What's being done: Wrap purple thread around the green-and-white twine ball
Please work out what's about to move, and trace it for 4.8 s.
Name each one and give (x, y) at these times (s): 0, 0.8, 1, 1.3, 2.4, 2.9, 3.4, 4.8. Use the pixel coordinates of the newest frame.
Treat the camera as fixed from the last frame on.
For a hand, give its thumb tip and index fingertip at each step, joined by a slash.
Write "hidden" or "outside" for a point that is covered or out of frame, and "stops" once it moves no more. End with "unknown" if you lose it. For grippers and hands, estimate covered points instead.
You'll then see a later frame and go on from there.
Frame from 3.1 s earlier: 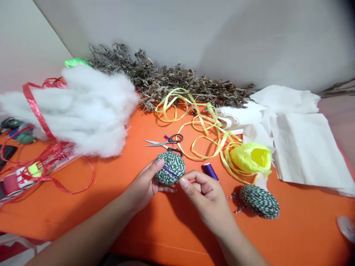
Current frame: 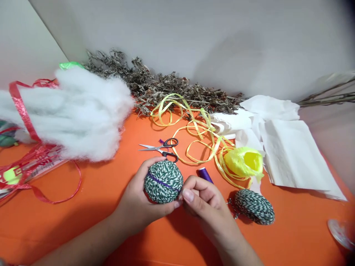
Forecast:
green-and-white twine ball with purple band: (164, 182) (161, 176) (161, 177) (157, 174) (151, 169) (154, 170) (159, 176) (154, 168)
left hand: (179, 201)/(165, 161) (177, 194)/(166, 163) (174, 194)/(166, 164) (169, 191)/(161, 160) (165, 180)/(156, 157) (163, 185)/(162, 163) (156, 186)/(166, 168) (157, 164)/(157, 155)
right hand: (183, 188)/(183, 201) (180, 186)/(182, 198) (181, 185)/(182, 198) (180, 185)/(181, 198) (182, 181)/(183, 193) (175, 186)/(177, 199) (174, 188)/(175, 201) (172, 187)/(171, 198)

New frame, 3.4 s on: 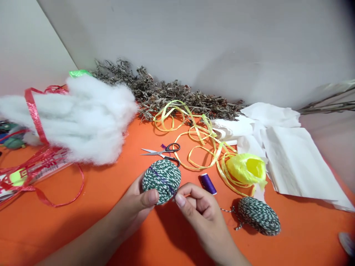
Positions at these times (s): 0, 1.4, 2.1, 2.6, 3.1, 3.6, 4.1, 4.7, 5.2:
green-and-white twine ball with purple band: (161, 181) (157, 173) (161, 176) (163, 178) (165, 182) (169, 181) (166, 178) stops
left hand: (159, 191)/(168, 173) (159, 169)/(159, 160) (158, 166)/(163, 167) (155, 167)/(166, 167) (171, 182)/(170, 170) (173, 184)/(170, 168) (163, 173)/(169, 170) (163, 171)/(169, 168) (161, 171)/(167, 171)
right hand: (177, 194)/(177, 207) (174, 192)/(173, 205) (174, 192)/(171, 203) (174, 192)/(170, 203) (175, 196)/(177, 211) (177, 195)/(176, 208) (177, 190)/(176, 201) (179, 192)/(178, 205) (177, 191)/(176, 201)

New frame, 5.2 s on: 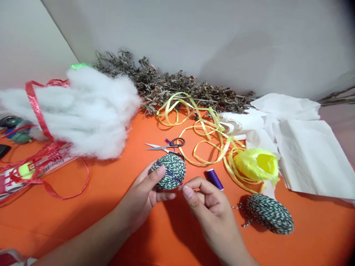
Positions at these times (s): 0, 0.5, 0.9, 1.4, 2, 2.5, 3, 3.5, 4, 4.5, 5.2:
left hand: (166, 166)/(172, 166) (165, 165)/(171, 165) (165, 165)/(171, 165) (165, 165)/(171, 164) (165, 165)/(172, 165) (162, 164)/(175, 166) (162, 162)/(175, 165) (160, 160)/(175, 161) (170, 171)/(176, 171) (163, 162)/(172, 166) (160, 160)/(168, 166)

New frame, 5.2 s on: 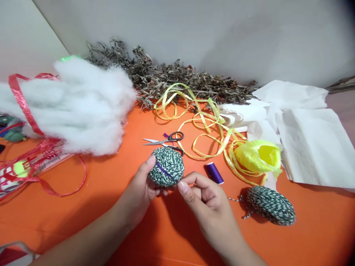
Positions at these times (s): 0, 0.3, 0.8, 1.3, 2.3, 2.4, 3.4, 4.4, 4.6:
green-and-white twine ball with purple band: (166, 167) (165, 168) (168, 170) (174, 175) (169, 171) (169, 171) (169, 171) (164, 166) (165, 167)
left hand: (156, 154)/(166, 161) (154, 154)/(166, 164) (155, 156)/(167, 167) (165, 160)/(177, 163) (167, 164)/(173, 166) (166, 163)/(173, 166) (177, 177)/(176, 178) (156, 155)/(168, 159) (157, 156)/(170, 162)
right hand: (177, 183)/(176, 194) (178, 183)/(175, 194) (178, 186)/(179, 202) (180, 190)/(181, 206) (182, 184)/(183, 199) (181, 184)/(182, 198) (178, 186)/(178, 201) (179, 180)/(180, 193) (179, 180)/(178, 192)

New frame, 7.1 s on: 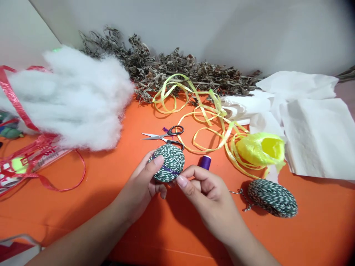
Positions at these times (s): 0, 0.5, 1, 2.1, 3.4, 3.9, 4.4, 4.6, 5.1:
left hand: (163, 155)/(170, 157) (177, 169)/(173, 173) (163, 154)/(174, 160) (157, 149)/(167, 150) (158, 150)/(168, 152) (156, 150)/(167, 150) (156, 150)/(168, 152) (156, 149)/(168, 150) (170, 162)/(173, 160)

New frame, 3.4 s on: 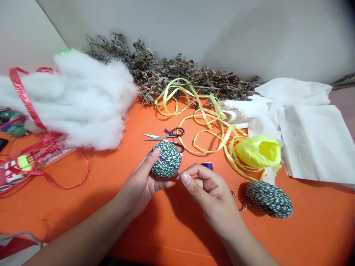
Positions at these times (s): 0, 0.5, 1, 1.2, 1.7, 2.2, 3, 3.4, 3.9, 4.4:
left hand: (160, 150)/(169, 152) (158, 151)/(168, 151) (158, 150)/(170, 153) (158, 149)/(170, 151) (172, 162)/(174, 160) (170, 162)/(174, 160) (172, 163)/(171, 148) (175, 165)/(177, 157) (167, 157)/(176, 156) (175, 163)/(176, 159)
right hand: (181, 173)/(182, 187) (181, 173)/(182, 186) (179, 173)/(180, 185) (177, 174)/(178, 185) (179, 177)/(180, 189) (178, 177)/(179, 190) (176, 179)/(180, 192) (174, 182)/(177, 192) (177, 178)/(177, 190) (175, 180)/(178, 190)

